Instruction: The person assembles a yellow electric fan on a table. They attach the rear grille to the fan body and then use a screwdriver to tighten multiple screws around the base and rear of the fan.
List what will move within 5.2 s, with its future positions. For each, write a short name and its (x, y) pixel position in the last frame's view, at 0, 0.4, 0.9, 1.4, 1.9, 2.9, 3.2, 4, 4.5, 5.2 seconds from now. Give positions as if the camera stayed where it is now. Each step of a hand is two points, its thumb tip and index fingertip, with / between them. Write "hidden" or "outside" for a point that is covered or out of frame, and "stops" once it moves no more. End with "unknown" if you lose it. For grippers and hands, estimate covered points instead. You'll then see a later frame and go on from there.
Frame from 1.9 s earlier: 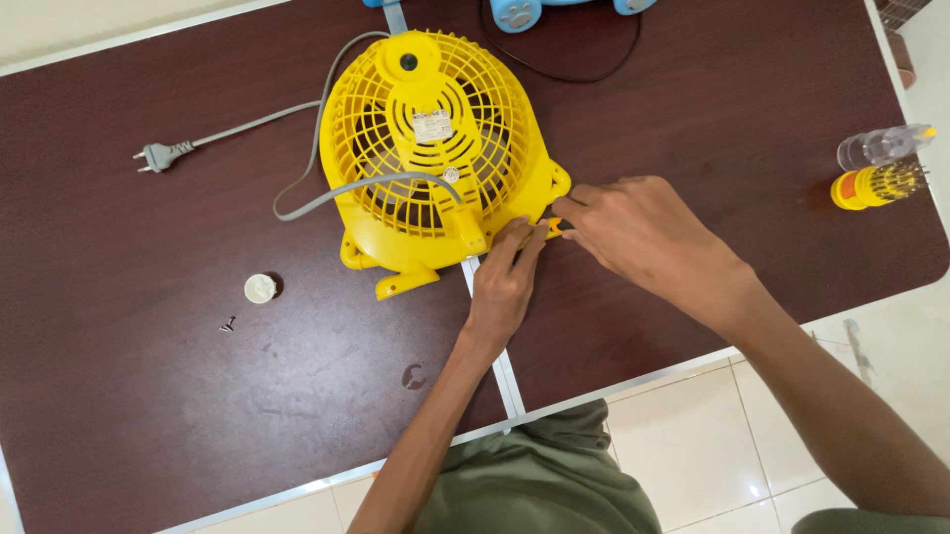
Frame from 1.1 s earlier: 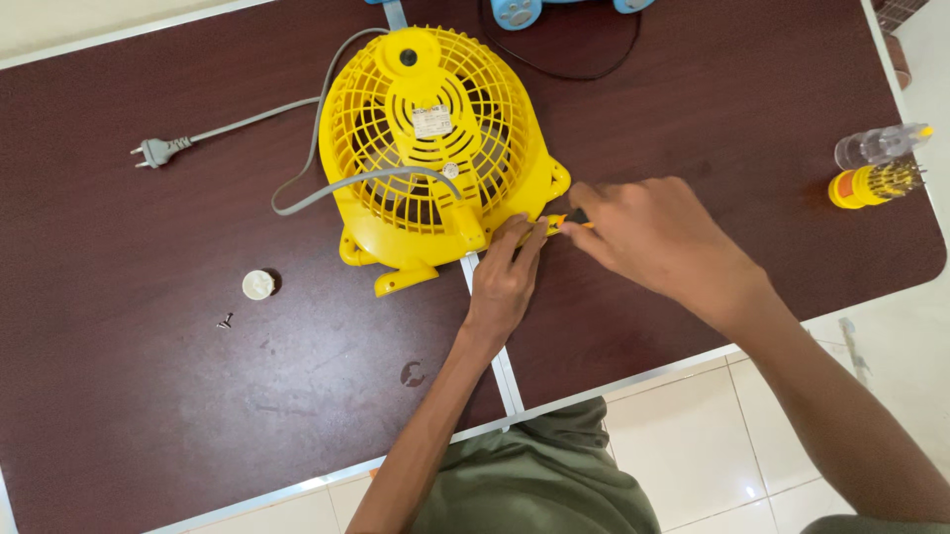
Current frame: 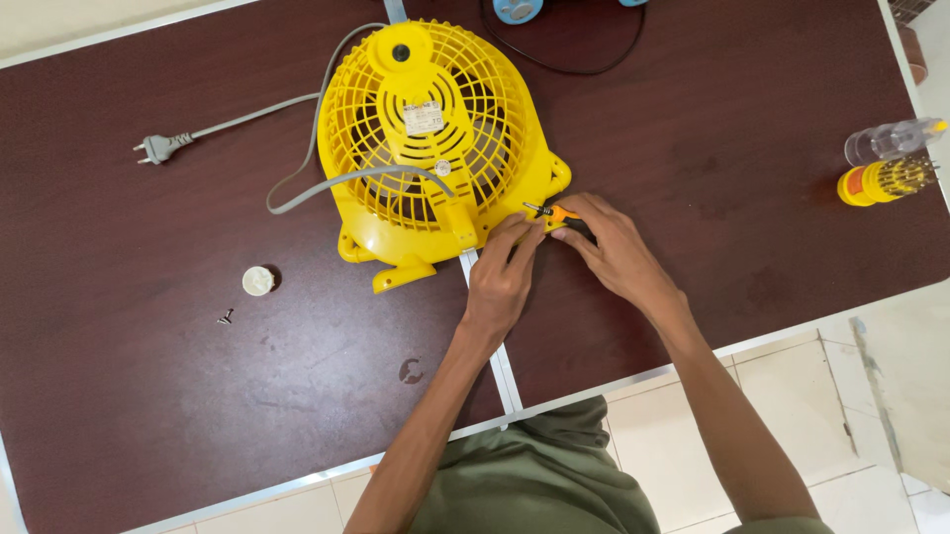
orange and black screwdriver: (568, 220) (570, 221) (552, 249) (471, 279) (408, 276) (404, 279) (394, 280) (369, 281) stops
left hand: (532, 242)/(540, 223) (531, 243)/(537, 223) (512, 277)/(518, 253) (402, 282)/(391, 264) (382, 283)/(371, 265) (383, 288)/(375, 271) (387, 296)/(373, 268) stops
right hand: (554, 232)/(555, 208) (553, 231)/(557, 206) (539, 256)/(541, 236) (462, 292)/(473, 263) (412, 293)/(407, 270) (405, 300)/(401, 273) (398, 296)/(393, 273) (396, 287)/(376, 275) (387, 288)/(377, 272) (394, 292)/(390, 274)

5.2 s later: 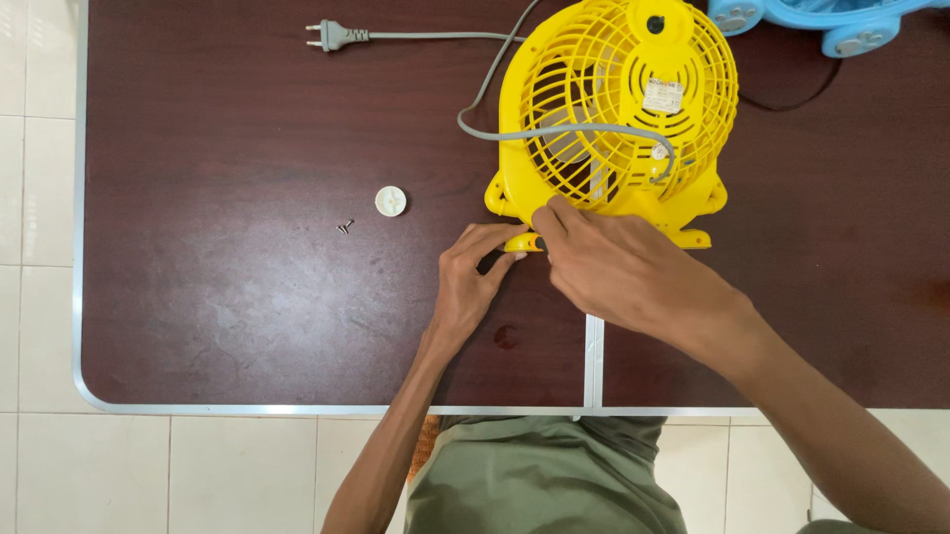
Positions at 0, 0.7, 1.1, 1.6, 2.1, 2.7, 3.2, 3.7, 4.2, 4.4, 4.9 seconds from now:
orange and black screwdriver: (539, 242) (545, 244) (552, 238) (552, 246) (555, 240) (559, 238) (547, 243) (554, 240) (552, 245) (556, 243) (564, 242)
left hand: (520, 257)/(520, 227) (530, 257)/(529, 227) (548, 265)/(538, 230) (531, 255)/(536, 231) (548, 253)/(545, 221) (547, 254)/(537, 224) (534, 256)/(534, 229) (551, 253)/(540, 225) (540, 259)/(543, 226) (543, 258)/(541, 225) (551, 260)/(545, 231)
right hand: (565, 257)/(571, 239) (562, 258)/(572, 239) (537, 260)/(582, 232) (547, 276)/(536, 235) (532, 264)/(562, 223) (540, 262)/(564, 231) (544, 268)/(538, 231) (529, 256)/(571, 242) (549, 266)/(542, 233) (545, 263)/(558, 233) (528, 256)/(578, 238)

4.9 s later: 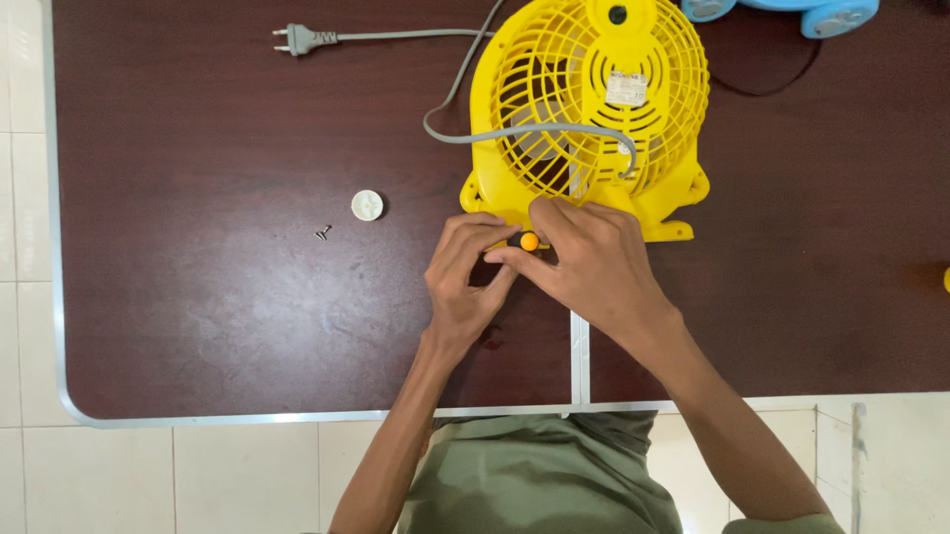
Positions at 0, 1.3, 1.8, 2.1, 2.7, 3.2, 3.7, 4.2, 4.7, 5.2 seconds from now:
orange and black screwdriver: (528, 240) (515, 241) (510, 238) (505, 242) (516, 243) (514, 251) (511, 247) (514, 249) (513, 248) (516, 241)
left hand: (522, 257)/(512, 229) (517, 255)/(497, 225) (511, 251)/(500, 224) (514, 253)/(496, 232) (511, 256)/(502, 230) (504, 260)/(497, 234) (500, 252)/(496, 237) stops
right hand: (494, 257)/(542, 235) (517, 260)/(507, 224) (500, 259)/(510, 221) (500, 267)/(491, 213) (513, 262)/(513, 226) (514, 267)/(501, 237) (512, 266)/(510, 231) (513, 271)/(508, 237) (514, 269)/(512, 237) (507, 257)/(519, 228)

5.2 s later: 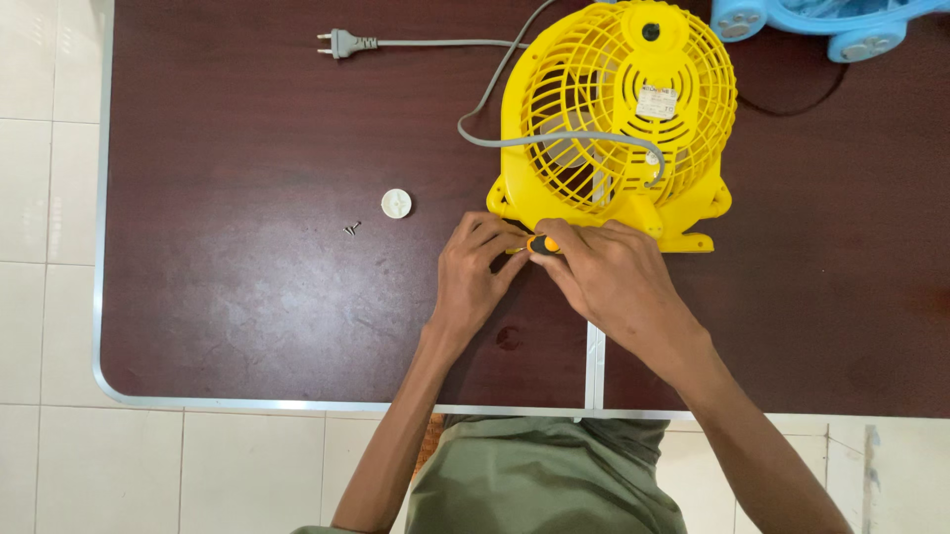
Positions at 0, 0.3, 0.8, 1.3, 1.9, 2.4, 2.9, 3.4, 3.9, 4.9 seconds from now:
orange and black screwdriver: (545, 245) (537, 251) (534, 247) (540, 245) (544, 242) (547, 240) (548, 241) (546, 239) (582, 227) (402, 234)
left hand: (528, 253)/(526, 239) (527, 255)/(527, 232) (522, 256)/(524, 230) (525, 257)/(523, 228) (530, 256)/(520, 229) (529, 256)/(519, 227) (531, 253)/(520, 228) (526, 256)/(516, 231) (520, 255)/(516, 230) (351, 242)/(337, 231)
right hand: (535, 260)/(548, 232) (558, 264)/(552, 246) (523, 262)/(553, 241) (537, 263)/(557, 241) (531, 258)/(560, 241) (530, 253)/(563, 243) (534, 257)/(558, 237) (528, 250)/(560, 238) (567, 239)/(582, 216) (406, 248)/(410, 223)

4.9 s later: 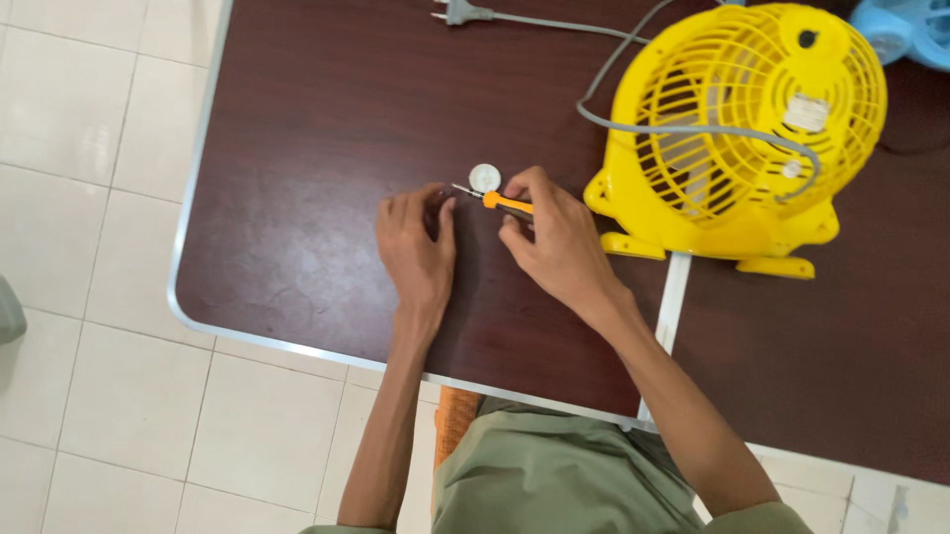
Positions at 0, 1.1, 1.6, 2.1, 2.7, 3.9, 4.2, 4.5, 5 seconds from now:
orange and black screwdriver: (506, 203) (463, 197) (629, 209) (805, 247) (793, 251) (835, 273) (821, 255) (810, 253) (821, 254)
small metal screw: hidden (430, 203) (612, 206) (810, 241) hidden hidden hidden hidden hidden
left hand: (449, 203)/(440, 189) (442, 209)/(432, 196) (593, 215)/(596, 200) (753, 250)/(762, 226) (732, 263)/(737, 222) (727, 266)/(723, 238) (726, 265)/(723, 239) (727, 264)/(722, 236) (747, 272)/(735, 245)
right hand: (506, 218)/(518, 194) (460, 207)/(463, 195) (603, 211)/(615, 199) (777, 243)/(800, 235) (766, 248)/(782, 240) (823, 287)/(833, 262) (812, 273)/(826, 246) (795, 276)/(817, 241) (811, 277)/(835, 237)

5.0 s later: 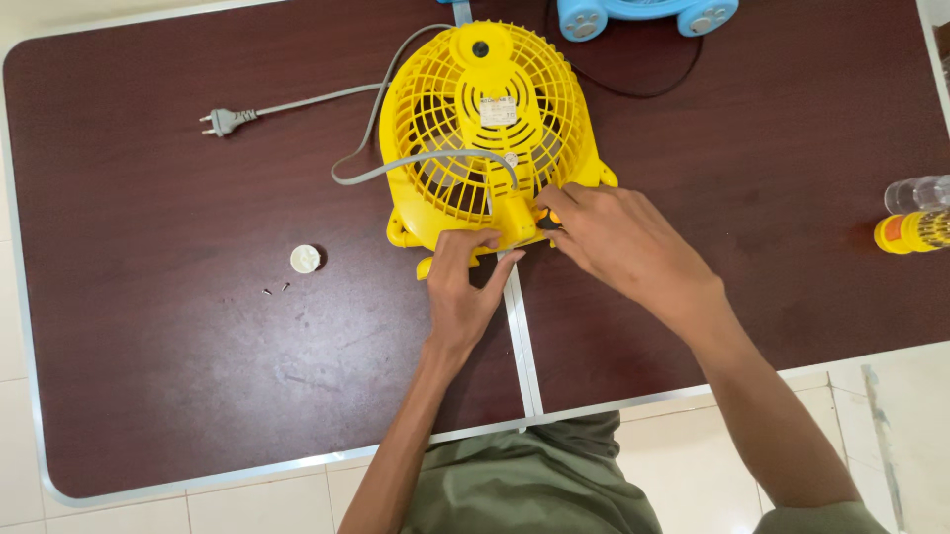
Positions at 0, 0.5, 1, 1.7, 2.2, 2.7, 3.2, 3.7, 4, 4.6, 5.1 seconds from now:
left hand: (520, 255)/(494, 239) (563, 232)/(549, 205) (557, 230)/(550, 202) (559, 232)/(549, 204) (562, 220)/(542, 209) (549, 229)/(544, 207) (550, 227)/(545, 203) (564, 225)/(544, 210) (554, 223)/(542, 199) (556, 229)/(558, 196) (557, 226)/(558, 201)
right hand: (553, 244)/(551, 205) (549, 243)/(558, 209) (550, 237)/(562, 213) (548, 233)/(561, 201) (555, 226)/(567, 200) (551, 233)/(550, 196) (551, 235)/(558, 193) (551, 229)/(561, 198) (553, 230)/(554, 194) (553, 230)/(560, 181) (555, 237)/(561, 187)

